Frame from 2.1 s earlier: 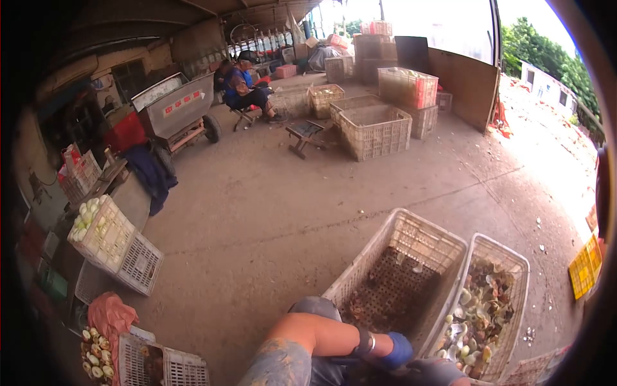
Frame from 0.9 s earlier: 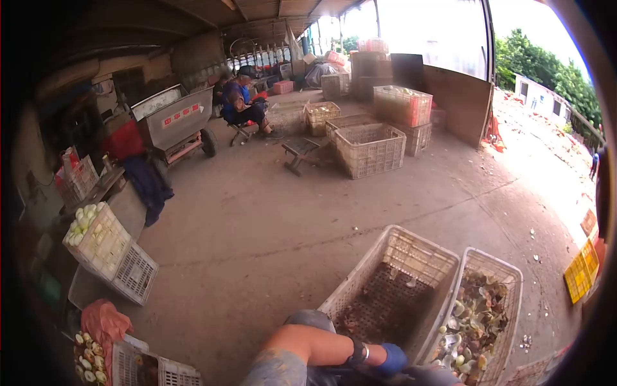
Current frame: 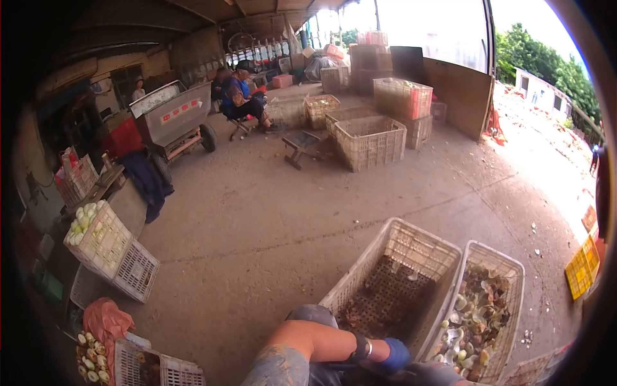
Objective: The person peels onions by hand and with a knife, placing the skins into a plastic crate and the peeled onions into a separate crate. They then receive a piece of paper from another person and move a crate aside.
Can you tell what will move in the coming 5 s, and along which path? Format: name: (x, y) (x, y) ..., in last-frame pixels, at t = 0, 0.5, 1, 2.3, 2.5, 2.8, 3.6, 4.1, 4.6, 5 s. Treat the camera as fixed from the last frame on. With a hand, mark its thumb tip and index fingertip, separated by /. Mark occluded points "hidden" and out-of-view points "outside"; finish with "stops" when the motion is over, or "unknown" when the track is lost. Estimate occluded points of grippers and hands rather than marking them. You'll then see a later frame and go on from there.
right hand: (409, 377)/(408, 368) (508, 307)/(527, 281) unknown

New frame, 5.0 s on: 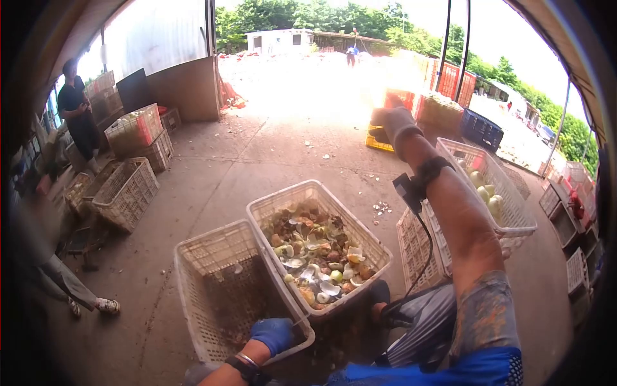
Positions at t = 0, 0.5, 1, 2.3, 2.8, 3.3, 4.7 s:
left hand: (297, 334)/(290, 330) (297, 336)/(292, 333) (295, 338)/(290, 334) (285, 337)/(282, 334) (276, 352)/(273, 349) unknown
right hand: (373, 113)/(390, 97) (372, 106)/(387, 91) (371, 112)/(387, 96) (368, 105)/(384, 90) (363, 148)/(351, 138) (345, 160)/(329, 155) (311, 154)/(318, 142)

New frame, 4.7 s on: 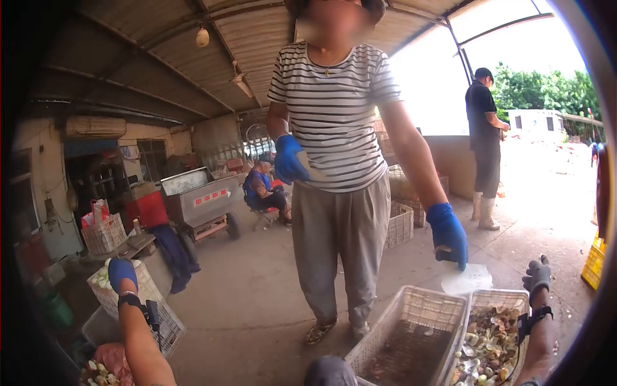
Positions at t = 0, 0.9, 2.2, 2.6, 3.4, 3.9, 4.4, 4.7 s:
small curved knife: hidden hidden hidden (338, 324) (389, 339) (401, 338) (405, 337) hidden
left hand: (123, 265)/(119, 266) (128, 266)/(128, 269) (194, 294)/(192, 294) (348, 330)/(356, 331) (395, 346)/(400, 348) (405, 348)/(409, 347) (412, 347)/(414, 344) (411, 346)/(413, 341)
right hand: (533, 264)/(542, 256) (533, 261)/(535, 259) (529, 265)/(542, 257) (554, 245)/(567, 238) (585, 215)/(597, 208) (584, 216)/(596, 207) (583, 226)/(593, 217) unknown

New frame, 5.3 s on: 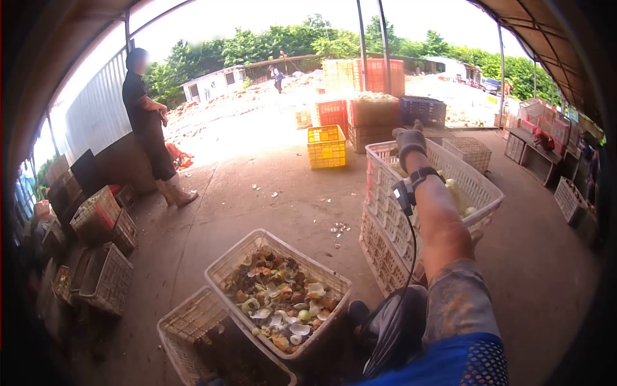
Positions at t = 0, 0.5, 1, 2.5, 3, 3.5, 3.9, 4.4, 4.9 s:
small curved knife: hidden hidden hidden (229, 347) (225, 344) (200, 348) (198, 343) (203, 343) (210, 343)
left hand: (218, 381)/(216, 374) (219, 375)/(216, 369) (216, 376)/(213, 371) (246, 350)/(242, 344) (240, 350)/(238, 342) (208, 343)/(205, 335) (212, 345)/(206, 332) (218, 344)/(215, 334) (227, 346)/(223, 336)
right hand: (396, 133)/(417, 124) (326, 149)/(325, 150) (203, 260)/(206, 240) (259, 286)/(257, 278) (248, 305)/(246, 296) (246, 294)/(249, 275) (251, 151)/(267, 131) (253, 149)/(266, 137) (265, 265)/(267, 252)

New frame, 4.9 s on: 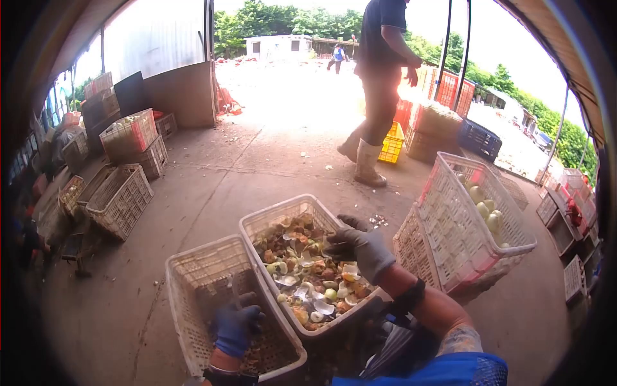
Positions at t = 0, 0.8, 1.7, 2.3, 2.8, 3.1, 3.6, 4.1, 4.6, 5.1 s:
small curved knife: (235, 300) (250, 302) (250, 303) (253, 305) (254, 305) (256, 305) (260, 307) (262, 308) stops
left hand: (256, 308)/(252, 296) (268, 313)/(265, 303) (268, 314)/(266, 305) (271, 315)/(268, 305) (273, 317)/(269, 306) (274, 317)/(270, 307) (277, 317)/(273, 308) (280, 319)/(276, 309) stops
right hand: (340, 231)/(339, 219) (346, 217)/(328, 230) (317, 238)/(304, 249) (312, 246)/(302, 254) (308, 249)/(298, 257) unknown

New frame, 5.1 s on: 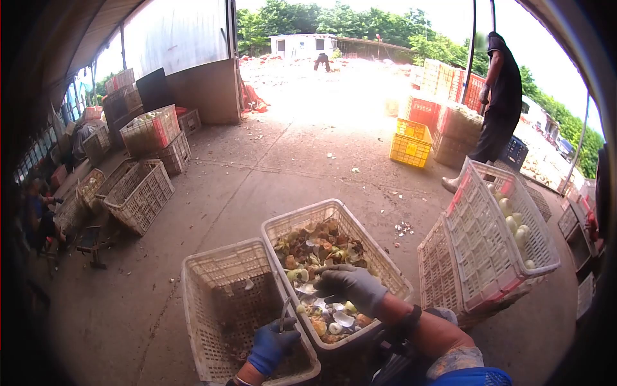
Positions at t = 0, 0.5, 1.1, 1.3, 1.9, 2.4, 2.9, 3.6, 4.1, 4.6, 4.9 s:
right hand: (327, 274)/(319, 274) (324, 278)/(317, 276) (322, 279)/(315, 277) (321, 280)/(314, 279) (319, 281)/(311, 279) (312, 284)/(308, 290) (301, 320)/(294, 318) (294, 351)/(284, 333) (294, 352)/(278, 331) (296, 350)/(281, 334) (300, 349)/(287, 335)

